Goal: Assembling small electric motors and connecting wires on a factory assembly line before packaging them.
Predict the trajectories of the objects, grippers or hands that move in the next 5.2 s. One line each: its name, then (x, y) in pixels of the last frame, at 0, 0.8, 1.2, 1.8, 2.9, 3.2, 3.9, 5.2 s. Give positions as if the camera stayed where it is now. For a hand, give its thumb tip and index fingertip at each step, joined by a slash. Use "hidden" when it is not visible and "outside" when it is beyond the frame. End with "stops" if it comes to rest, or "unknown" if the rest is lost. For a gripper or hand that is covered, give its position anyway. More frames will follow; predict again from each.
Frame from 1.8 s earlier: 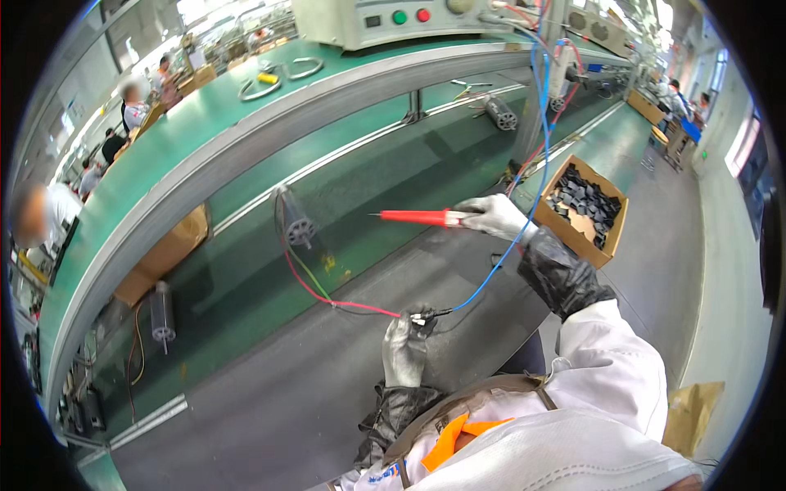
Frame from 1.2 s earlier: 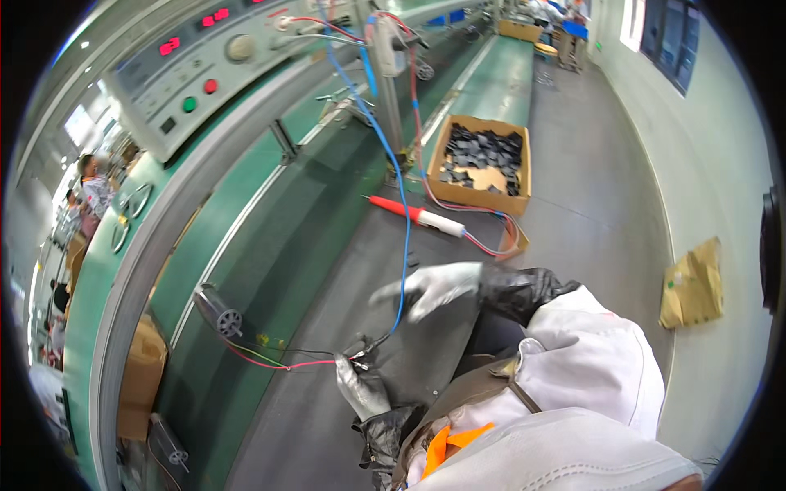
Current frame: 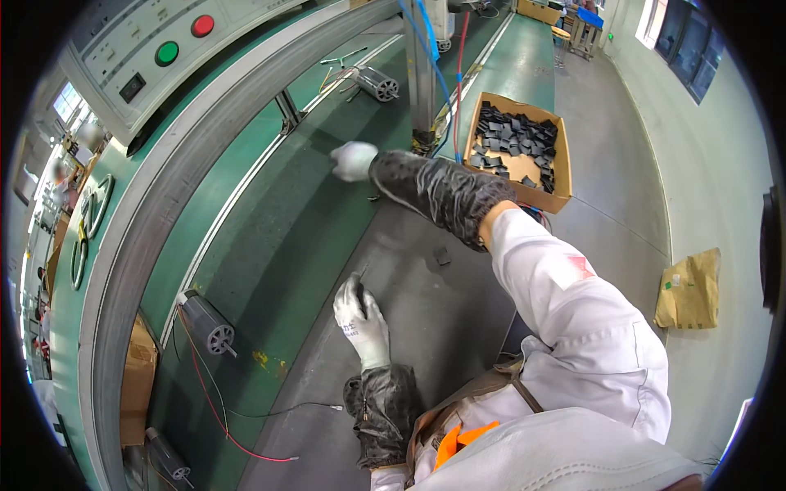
grey motor with lead wires: (376, 83) (363, 92) (361, 91) (336, 190) (429, 418) (418, 424) (446, 413) (420, 406)
small black curved cover: (441, 255) (441, 255) (441, 255) hidden (438, 248) (401, 346) (396, 357) hidden
left hand: (369, 293)/(355, 276) (369, 306)/(363, 291) (370, 305)/(366, 291) (341, 294)/(319, 284) (367, 354)/(375, 337) (363, 356)/(368, 340) (377, 358)/(375, 341) (380, 350)/(373, 340)
right hand: (338, 173)/(337, 164) (371, 98)/(377, 87) (369, 102)/(376, 84) (346, 206)/(350, 170) (438, 249)/(434, 239) (408, 332)/(394, 327) (397, 351)/(370, 319) (388, 341)/(380, 328)

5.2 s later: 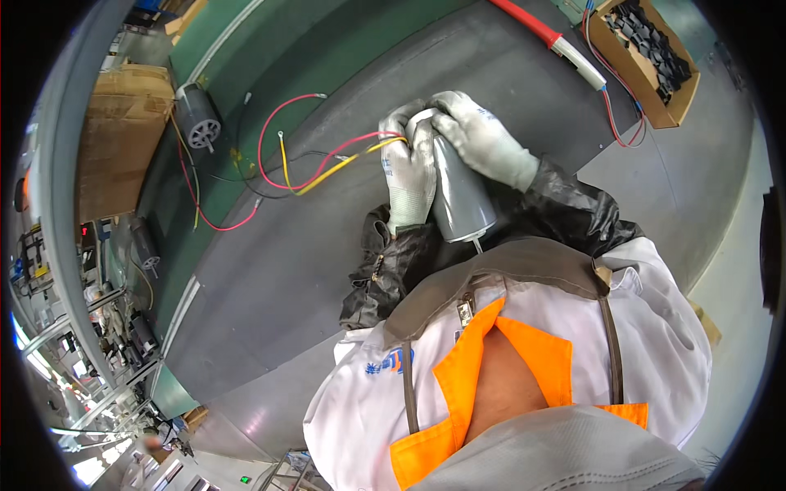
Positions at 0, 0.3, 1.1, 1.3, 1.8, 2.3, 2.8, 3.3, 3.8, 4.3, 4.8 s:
grey motor with lead wires: (456, 180) (452, 176) (454, 178) (460, 165) (464, 152) (449, 160) (454, 155) (458, 151) (463, 156) stops
small black curved cover: hidden (429, 127) (443, 120) (456, 117) hidden hidden hidden hidden hidden hidden hidden
small black curved cover: hidden hidden hidden hidden hidden hidden hidden (577, 41) (451, 103) stops
left hand: (422, 124)/(419, 111) (409, 133)/(404, 118) (417, 155)/(403, 129) (439, 124)/(423, 97) (429, 108)/(421, 88) (427, 105)/(420, 87) (412, 100)/(414, 87) (413, 96)/(418, 83) (420, 99)/(429, 85) (431, 96)/(436, 85) (441, 95)/(431, 84)
right hand: (436, 117)/(433, 103) (459, 119)/(442, 108) (467, 120)/(447, 107) (512, 151)/(498, 135) (503, 182)/(489, 147) (642, 55)/(637, 46) (622, 50)/(619, 38) (593, 48)/(579, 37) (463, 93)/(454, 90) (458, 91)/(445, 85) (467, 97)/(454, 92)

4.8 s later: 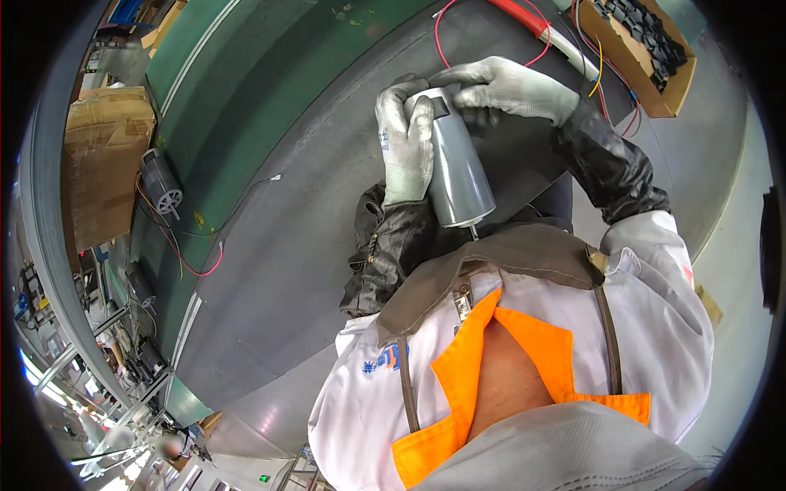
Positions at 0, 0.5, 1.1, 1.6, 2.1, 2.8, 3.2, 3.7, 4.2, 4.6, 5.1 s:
blue test lead with black clip: hidden hidden hidden hidden hidden outside (698, 120) (714, 252) (690, 237) (683, 186) (665, 140)
grey motor with lead wires: (453, 162) (460, 155) (457, 161) (404, 153) (250, 48) stops
small black curved cover: (437, 108) (432, 113) (426, 120) hidden hidden hidden hidden hidden hidden hidden hidden
left hand: (425, 99)/(414, 86) (419, 102)/(417, 88) (404, 133)/(410, 106) (412, 182)/(391, 147) (376, 51)/(388, 47) (438, 241)/(445, 226) (383, 181)/(396, 155) (398, 143)/(413, 114) (388, 152)/(409, 126) (406, 158)/(425, 133) (406, 141)/(432, 118)
right hand: (452, 99)/(438, 92) (433, 99)/(426, 78) (459, 106)/(441, 96) (429, 92)/(416, 55) (459, 138)/(444, 109) (461, 70)/(462, 79) (483, 157)/(459, 145) (487, 158)/(441, 87) (462, 174)/(421, 105) (451, 163)/(421, 100) (465, 148)/(439, 93)

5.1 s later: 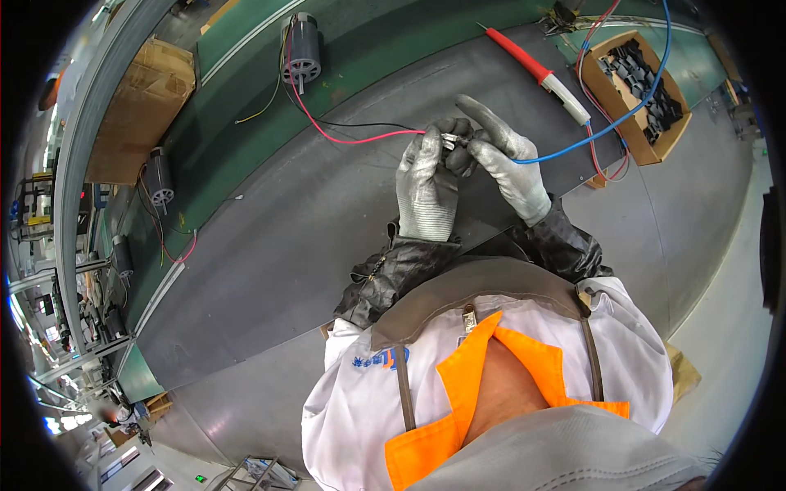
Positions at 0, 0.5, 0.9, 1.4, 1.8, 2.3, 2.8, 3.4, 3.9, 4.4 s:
red and white test probe: (544, 76) (544, 76) (544, 76) (495, 63) (379, 76) (509, 68) (538, 72) stops
blue test lead with black clip: (619, 120) (615, 117) (577, 85) (544, 83) (551, 56) (556, 51) (601, 56) outside stops
grey motor with lead wires: outside outside outside outside outside outside outside outside outside (420, 59)
left hand: (428, 131)/(452, 121) (439, 132)/(461, 129) (418, 123)/(438, 113) (391, 136)/(407, 123) (385, 134)/(400, 117) (388, 139)/(397, 126) (335, 159)/(347, 156) (378, 108)/(364, 76) (416, 115)/(408, 87) (370, 95)/(346, 78)
right hand: (473, 147)/(460, 104) (468, 150)/(455, 105) (519, 131)/(507, 92) (514, 84)/(513, 63) (393, 78)/(386, 69) (524, 89)/(521, 64) (459, 140)/(433, 139) (444, 5)/outside outside (446, 78)/(436, 64)

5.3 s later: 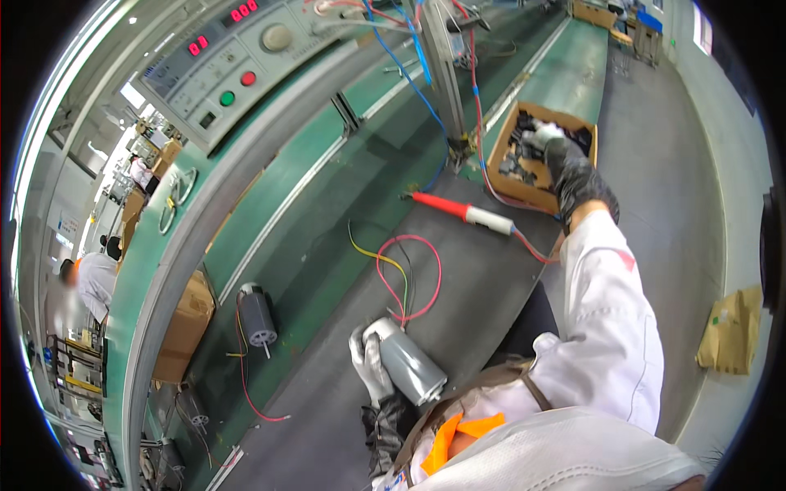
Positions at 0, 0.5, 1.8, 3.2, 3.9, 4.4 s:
grey motor with lead wires: (407, 362) (406, 363) (397, 362) (392, 356) (396, 352) (403, 351)
handful of black curved covers: hidden (536, 140) (441, 254) (437, 269) stops
left hand: (371, 337)/(368, 325) (373, 337)/(371, 324) (374, 331)/(369, 320) (377, 329)/(381, 315) (383, 325)/(383, 315) (391, 323)/(385, 312)
right hand: (527, 136)/(534, 121) (541, 148)/(533, 141) (439, 275)/(440, 263) (391, 317)/(380, 303) (396, 321)/(404, 324) (397, 323)/(390, 305)

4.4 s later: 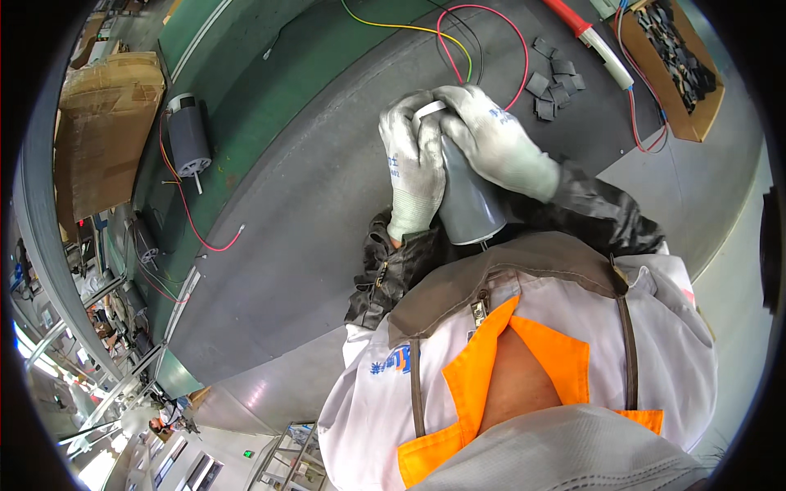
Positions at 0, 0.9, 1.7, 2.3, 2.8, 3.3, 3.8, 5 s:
grey motor with lead wires: (463, 178) (449, 181) (451, 171) (455, 172) (459, 166) (463, 165) (468, 162) (445, 153)
small black curved cover: hidden hidden hidden (436, 119) (437, 114) (443, 115) hidden (413, 113)
left hand: (433, 118)/(425, 99) (388, 151)/(397, 122) (386, 127)/(386, 111) (400, 115)/(406, 100) (415, 114)/(412, 100) (424, 113)/(412, 97) (429, 109)/(413, 98) (425, 195)/(423, 188)
right hand: (441, 121)/(435, 90) (435, 117)/(426, 110) (540, 33)/(552, 29) (450, 112)/(435, 103) (449, 108)/(442, 106) (454, 112)/(443, 106) (438, 103)/(427, 87) (480, 215)/(437, 167)

